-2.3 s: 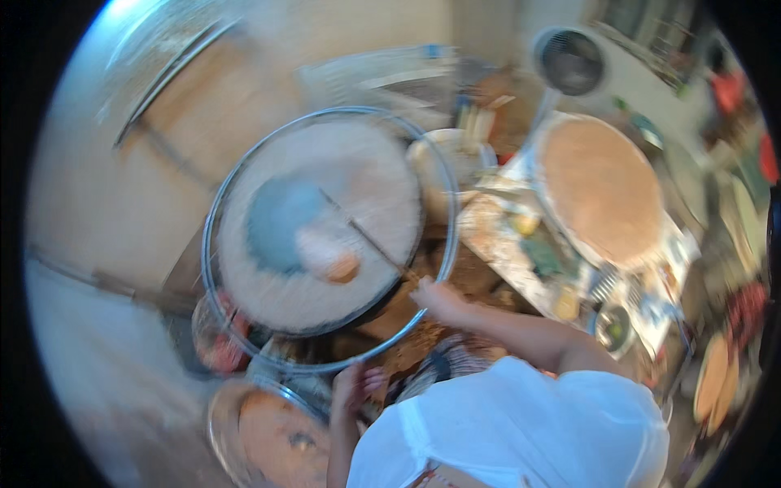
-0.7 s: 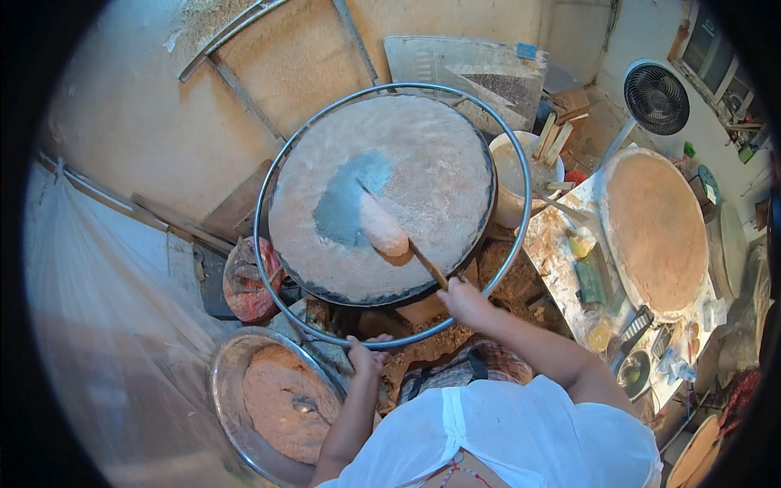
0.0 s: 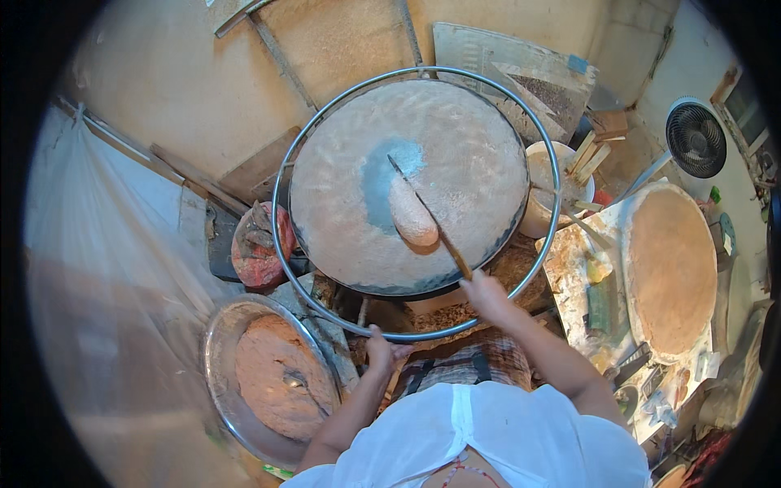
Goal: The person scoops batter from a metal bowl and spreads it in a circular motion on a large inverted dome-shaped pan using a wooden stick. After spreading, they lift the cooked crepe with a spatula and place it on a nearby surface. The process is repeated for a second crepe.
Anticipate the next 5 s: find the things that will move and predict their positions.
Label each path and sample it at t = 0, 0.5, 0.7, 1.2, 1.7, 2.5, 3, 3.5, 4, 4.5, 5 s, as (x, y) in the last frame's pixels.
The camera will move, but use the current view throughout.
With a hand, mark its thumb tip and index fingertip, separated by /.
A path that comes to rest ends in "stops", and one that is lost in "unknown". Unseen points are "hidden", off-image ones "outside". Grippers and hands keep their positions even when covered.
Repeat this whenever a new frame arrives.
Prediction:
lump of batter: (412, 212) (437, 200) (424, 199) (440, 178) (420, 169) (398, 168) (384, 178) (394, 185) (284, 260) hidden hidden
thin wooden spreading stick: (436, 223) (469, 232) (449, 211) (479, 195) (451, 213) (433, 214) (435, 206) (450, 206) (364, 296) (441, 217) (489, 196)
metal ladle: (309, 394) (309, 394) (309, 394) (309, 394) (307, 397) (258, 400) (265, 294) (347, 219) (288, 317) (310, 432) (293, 411)
left hand: (371, 325)/(398, 338) (384, 329)/(404, 343) (383, 328)/(415, 338) (432, 326)/(444, 338) (317, 409)/(311, 414) (281, 423)/(285, 430) (294, 328)/(304, 341) (357, 238)/(367, 257) (295, 318)/(297, 342) (298, 417)/(305, 424) (387, 311)/(394, 316)
right hand: (463, 285)/(476, 287) (477, 284)/(489, 287) (478, 268)/(490, 274) (497, 260)/(509, 263) (474, 265)/(485, 265) (460, 267)/(469, 271) (475, 259)/(487, 259) (482, 270)/(494, 268) (423, 336)/(433, 327) (478, 276)/(490, 275) (526, 249)/(531, 274)

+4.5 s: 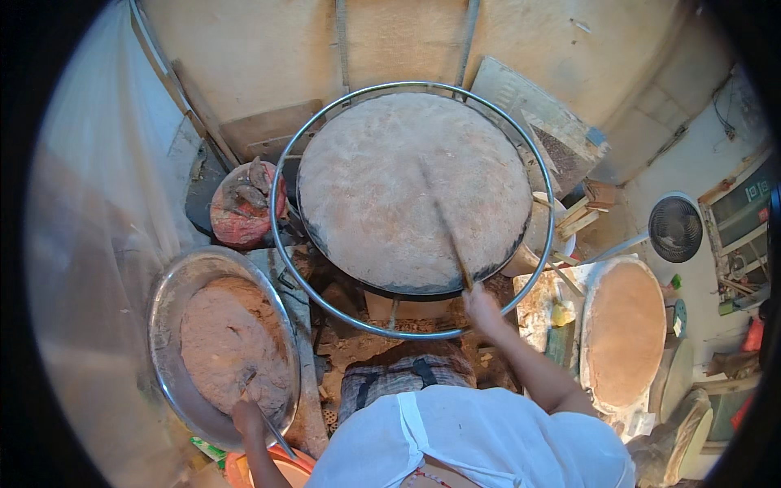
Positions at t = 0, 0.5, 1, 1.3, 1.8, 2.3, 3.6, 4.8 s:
thin wooden spreading stick: (447, 229) (494, 224) (505, 215) (495, 171) (509, 214) (541, 323) (553, 266) (553, 266)
long flat wooden smoothing stick: (567, 282) (567, 282) (567, 282) (567, 282) (567, 282) (567, 282) (545, 319) (528, 228)
metal ladle: (260, 411) (258, 381) stops
left hand: (244, 392)/(249, 401) (365, 305)/(372, 311) (318, 281)/(324, 292) (288, 270)/(302, 282) (274, 259)/(287, 274) (289, 278)/(302, 282) (439, 298)/(433, 316) (533, 224)/(520, 206)
right hand: (465, 292)/(475, 294) (514, 279)/(512, 303) (534, 279)/(541, 270) (517, 216)/(525, 233) (530, 282)/(536, 281) (514, 381)/(520, 386) (532, 371)/(533, 375) (557, 317)/(559, 336)

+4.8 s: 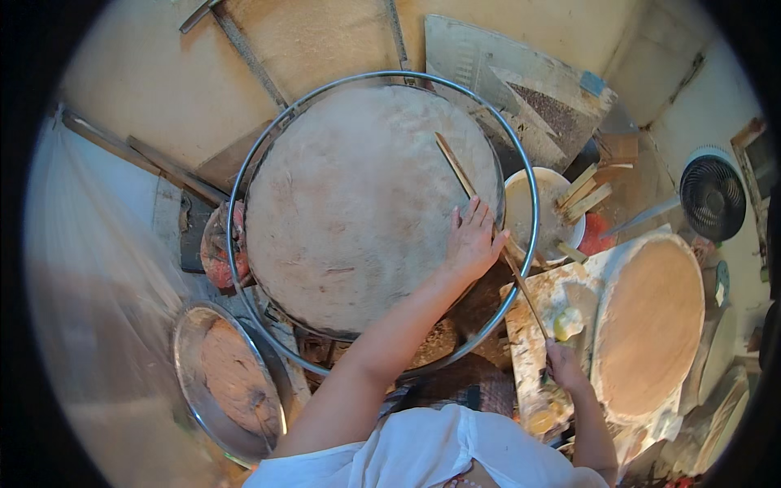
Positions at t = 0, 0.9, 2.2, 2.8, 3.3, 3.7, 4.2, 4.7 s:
long flat wooden smoothing stick: (498, 242) (387, 348) (434, 354) (471, 326) (414, 284) (373, 347) (393, 273) (310, 346)
left hand: (505, 233)/(488, 209) (379, 357)/(370, 331) (429, 354)/(428, 328) (461, 334)/(468, 308) (411, 274)/(408, 256) (369, 349)/(364, 327) (390, 265)/(387, 243) (291, 335)/(288, 320)
right hand: (549, 342)/(552, 364) (456, 425)/(474, 427) (450, 440)/(456, 444) (468, 427)/(468, 436) (456, 387)/(459, 406) (438, 426)/(446, 428) (443, 374)/(447, 393) (379, 405)/(397, 409)

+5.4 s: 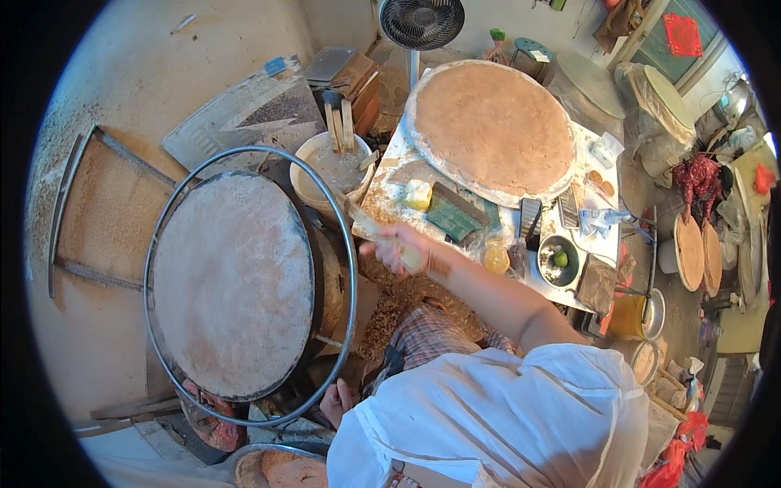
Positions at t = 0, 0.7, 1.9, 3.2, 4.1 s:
round griddle with steel turning ring: (236, 287) (236, 285) (260, 286) (237, 288) (237, 288)
long flat wooden smoothing stick: (376, 232) (378, 194) stops
wide green scraper: (456, 213) (455, 211) (303, 229) (287, 257) (286, 311)
left hand: (340, 380)/(347, 396) (313, 398)/(337, 389) (208, 402)/(217, 407) (372, 352)/(390, 352) (379, 387)/(393, 390)
right hand: (376, 232)/(368, 250) (454, 239)/(458, 212) (326, 232)/(327, 187) (301, 260)/(287, 220) (282, 300)/(273, 280)

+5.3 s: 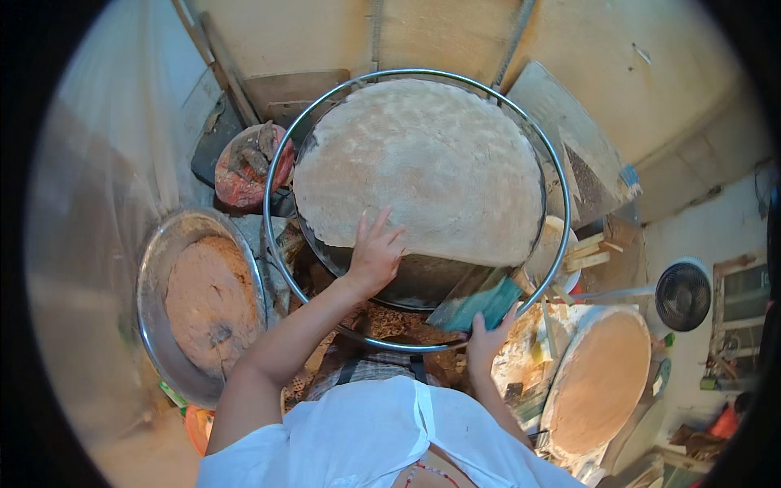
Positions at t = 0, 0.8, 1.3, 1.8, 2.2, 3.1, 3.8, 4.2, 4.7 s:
wide green scraper: (476, 303) (420, 314) (433, 168) (588, 345) (517, 401) stops
large round crepe: (419, 174) (412, 177) (478, 129) (452, 152) (449, 204) (433, 213) (574, 291) (623, 383) (591, 380)
left hand: (398, 250)/(400, 244) (351, 246)/(365, 236) (463, 99)/(458, 101) (475, 225)/(479, 222) (415, 233)/(410, 218) (349, 271)/(357, 249) (433, 316)/(451, 309) (579, 338)/(580, 334) (560, 345)/(555, 345)
right hand: (476, 313)/(508, 298) (432, 307)/(441, 285) (456, 186)/(447, 170) (579, 358)/(587, 350) (506, 405)/(521, 404) (384, 301)/(390, 285) (680, 315)/(674, 308) (617, 450)/(612, 444) (571, 445)/(567, 444)

